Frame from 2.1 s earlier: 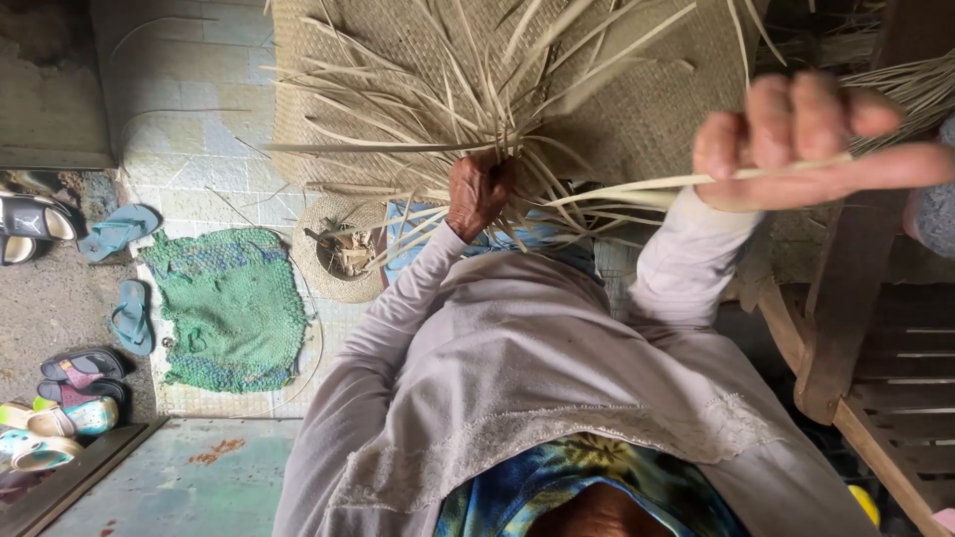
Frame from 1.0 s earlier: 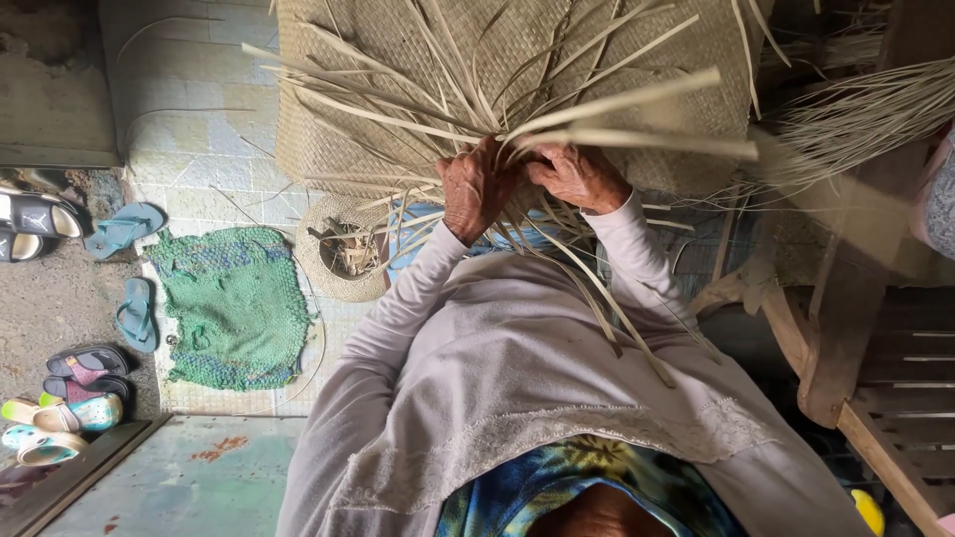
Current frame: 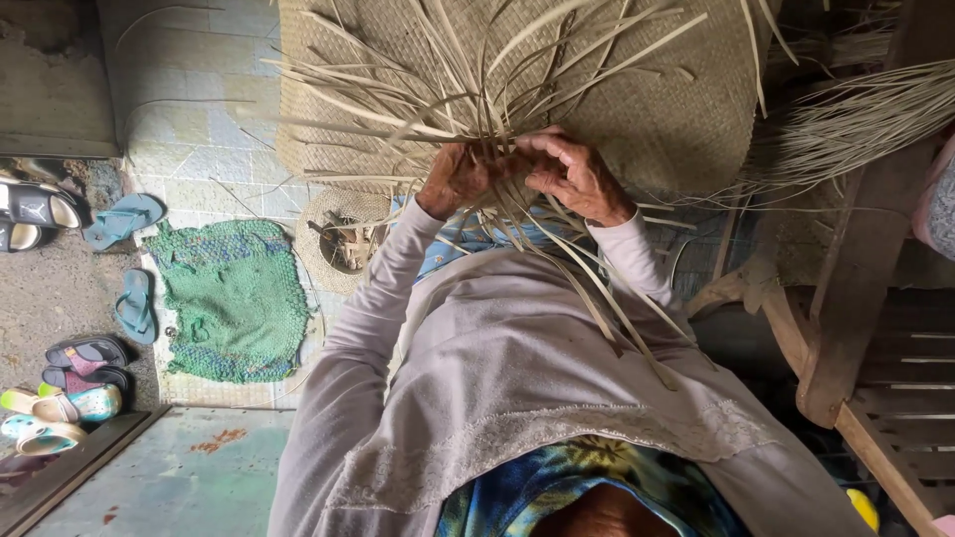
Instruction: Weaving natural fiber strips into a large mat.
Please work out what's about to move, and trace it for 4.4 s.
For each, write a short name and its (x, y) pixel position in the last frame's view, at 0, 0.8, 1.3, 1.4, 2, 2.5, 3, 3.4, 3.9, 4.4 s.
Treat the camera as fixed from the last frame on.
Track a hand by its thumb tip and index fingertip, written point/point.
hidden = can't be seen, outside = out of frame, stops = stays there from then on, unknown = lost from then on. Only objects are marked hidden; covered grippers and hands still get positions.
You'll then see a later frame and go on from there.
partly woven straw piece with loose strips: (501, 152) (495, 160) (492, 157) (491, 158) (494, 159) (502, 167) (513, 173) stops
left hand: (499, 156)/(498, 168) (490, 171)/(489, 177) (488, 171)/(493, 175) (487, 172)/(495, 176) (493, 178)/(493, 172) (497, 178)/(504, 172) (503, 180)/(509, 178) (504, 181)/(509, 184) (512, 191)/(515, 192) (508, 187)/(512, 192)
right hand: (527, 179)/(521, 140) (504, 155)/(497, 152) (485, 156)/(489, 156) (488, 161)/(490, 158) (491, 156)/(493, 152) (504, 188)/(509, 181) (542, 178)/(546, 180) (514, 202)/(536, 219) (515, 206)/(526, 221) (517, 206)/(518, 220)

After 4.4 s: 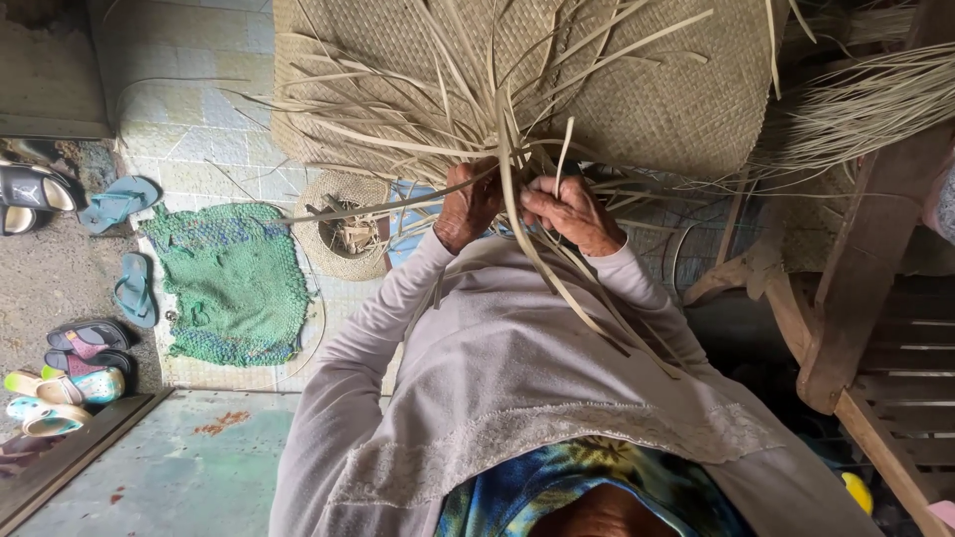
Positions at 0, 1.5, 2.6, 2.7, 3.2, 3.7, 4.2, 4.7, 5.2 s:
right hand: (520, 194)/(520, 209) (536, 186)/(548, 208) (526, 154)/(530, 142) (520, 154)/(525, 144) (534, 179)/(541, 183) (538, 191)/(552, 181) (538, 189)/(553, 209) (524, 153)/(530, 172) unknown

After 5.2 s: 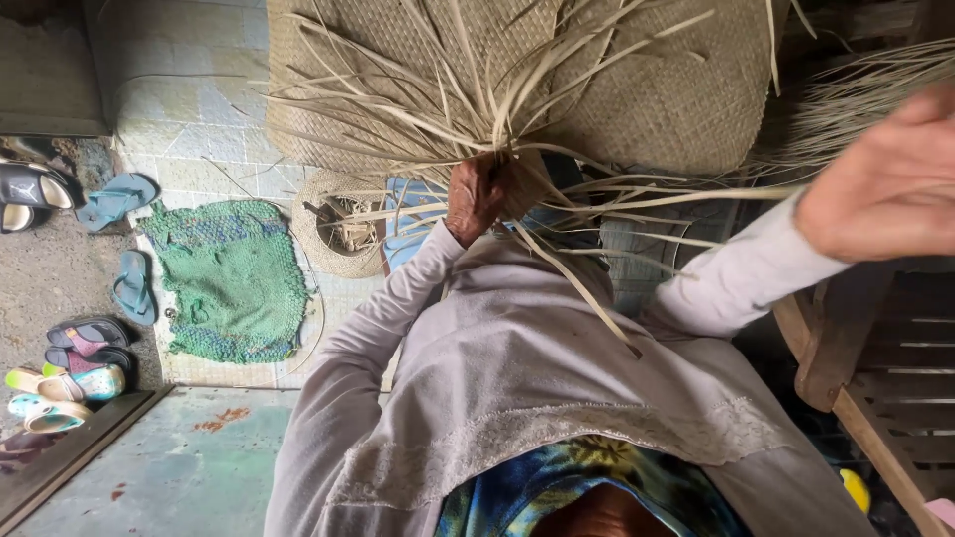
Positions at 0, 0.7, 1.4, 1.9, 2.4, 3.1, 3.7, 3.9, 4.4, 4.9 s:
partly woven straw piece with loose strips: (510, 161) (508, 160) (505, 156) (489, 156) (486, 168) (482, 171) (485, 177) (488, 177) (503, 176) (505, 175)
left hand: (503, 168)/(504, 176) (510, 175)/(513, 169) (525, 154)/(510, 167) (503, 172)/(496, 168) (474, 176)/(473, 194) (475, 185)/(478, 188) (481, 191)/(488, 190) (478, 185)/(483, 189) (492, 183)/(496, 187) (497, 190)/(501, 195)

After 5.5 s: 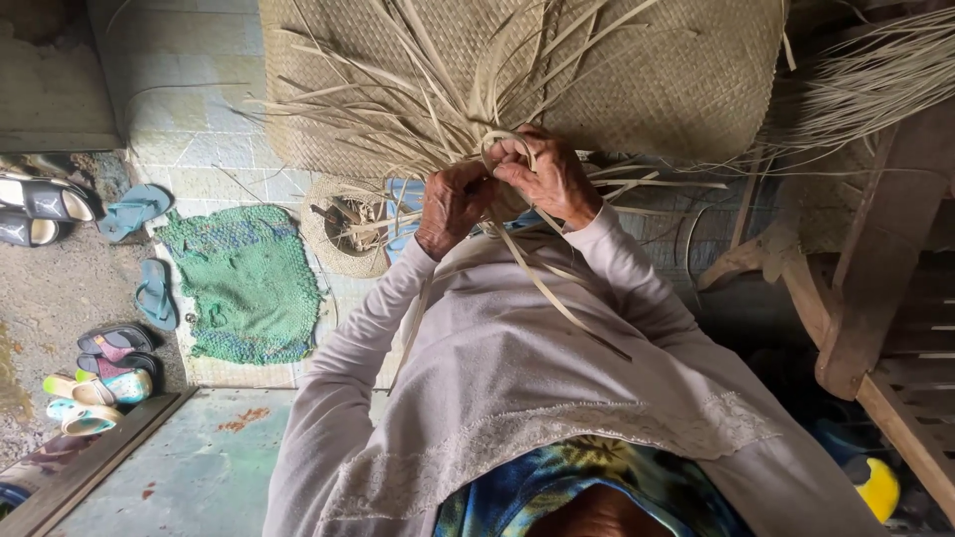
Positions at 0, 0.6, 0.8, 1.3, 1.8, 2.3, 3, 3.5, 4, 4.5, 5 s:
partly woven straw piece with loose strips: (495, 164) (495, 167) (496, 168) (499, 174) (495, 168) (495, 169) (499, 173) (504, 170) (502, 169) (504, 178) (506, 189)
left hand: (489, 183)/(493, 183) (497, 177)/(490, 188) (493, 174)/(483, 187) (501, 181)/(500, 182) (497, 177)/(490, 185) (498, 175)/(496, 186) (505, 183)/(502, 185) (498, 179)/(490, 189) (501, 170)/(499, 179) (498, 173)/(492, 189) (497, 186)/(494, 211)
right hand: (493, 167)/(499, 161) (502, 195)/(505, 190) (527, 173)/(528, 176) (498, 161)/(503, 179) (491, 154)/(498, 145) (508, 193)/(516, 188) (505, 161)/(515, 176) (683, 125)/(596, 135) (527, 162)/(520, 140) (527, 201)/(528, 201) (518, 233)/(521, 243)

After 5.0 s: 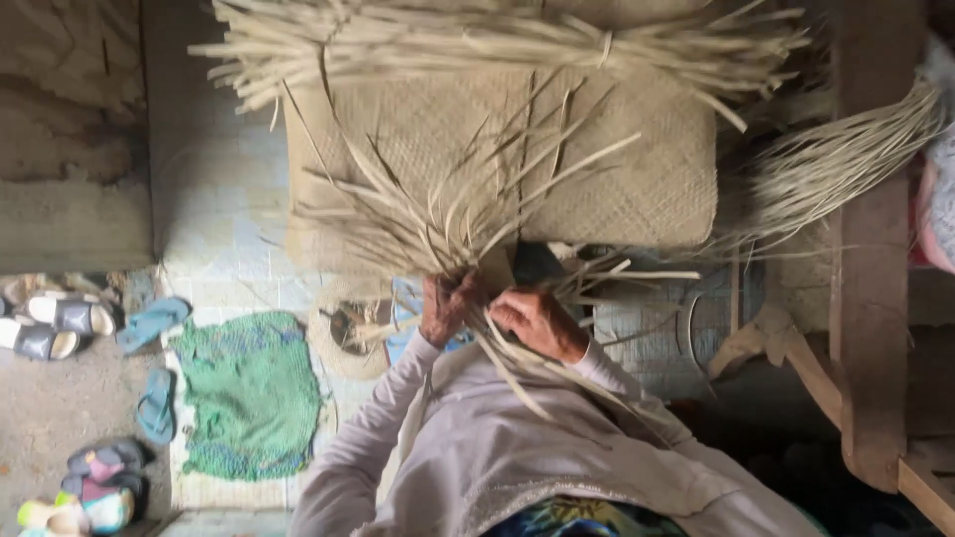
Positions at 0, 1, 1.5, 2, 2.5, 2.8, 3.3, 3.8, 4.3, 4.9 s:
partly woven straw piece with loose strips: (480, 274) (486, 199) (450, 181) (435, 179) (467, 176) (471, 193) (462, 206) (460, 203) (460, 197) (469, 193)
left hand: (474, 273)/(473, 296) (487, 195)/(475, 205) (427, 169)/(425, 171) (399, 164)/(407, 160) (448, 170)/(444, 182) (472, 181)/(465, 204) (465, 188)/(462, 205) (465, 196)/(463, 206) (466, 200)/(464, 198) (476, 182)/(456, 174)
right hand: (492, 311)/(496, 321) (550, 211)/(557, 178) (600, 243)/(614, 221) (566, 247)/(566, 239) (505, 219)/(518, 183) (467, 257)/(472, 215) (497, 245)/(490, 240) (467, 202)/(465, 186) (461, 197)/(461, 184) (412, 344)/(410, 340)

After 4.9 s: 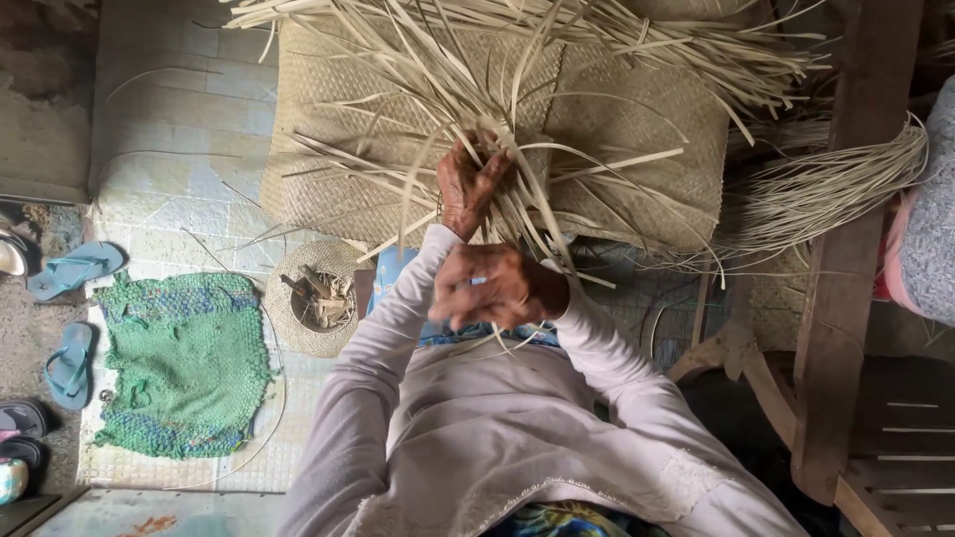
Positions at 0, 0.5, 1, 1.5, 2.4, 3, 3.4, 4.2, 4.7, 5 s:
partly woven straw piece with loose strips: (504, 158) (494, 168) (494, 179) (498, 175) (502, 172) (504, 177) stops
left hand: (515, 146)/(492, 134) (432, 194)/(408, 168) (482, 218)/(480, 207) (486, 191)/(488, 195) (494, 198)/(497, 193) (505, 192)/(506, 198) (503, 193)/(504, 194) (513, 205)/(510, 200) (508, 198)/(510, 191) (514, 195)/(512, 202)
right hand: (443, 313)/(441, 309) (505, 184)/(502, 159) (510, 189)/(509, 160) (513, 189)/(512, 163) (499, 191)/(503, 191) (537, 205)/(532, 205) (517, 217)/(524, 204) (515, 195)/(511, 197) (512, 194)/(524, 188) (523, 218)/(531, 216)

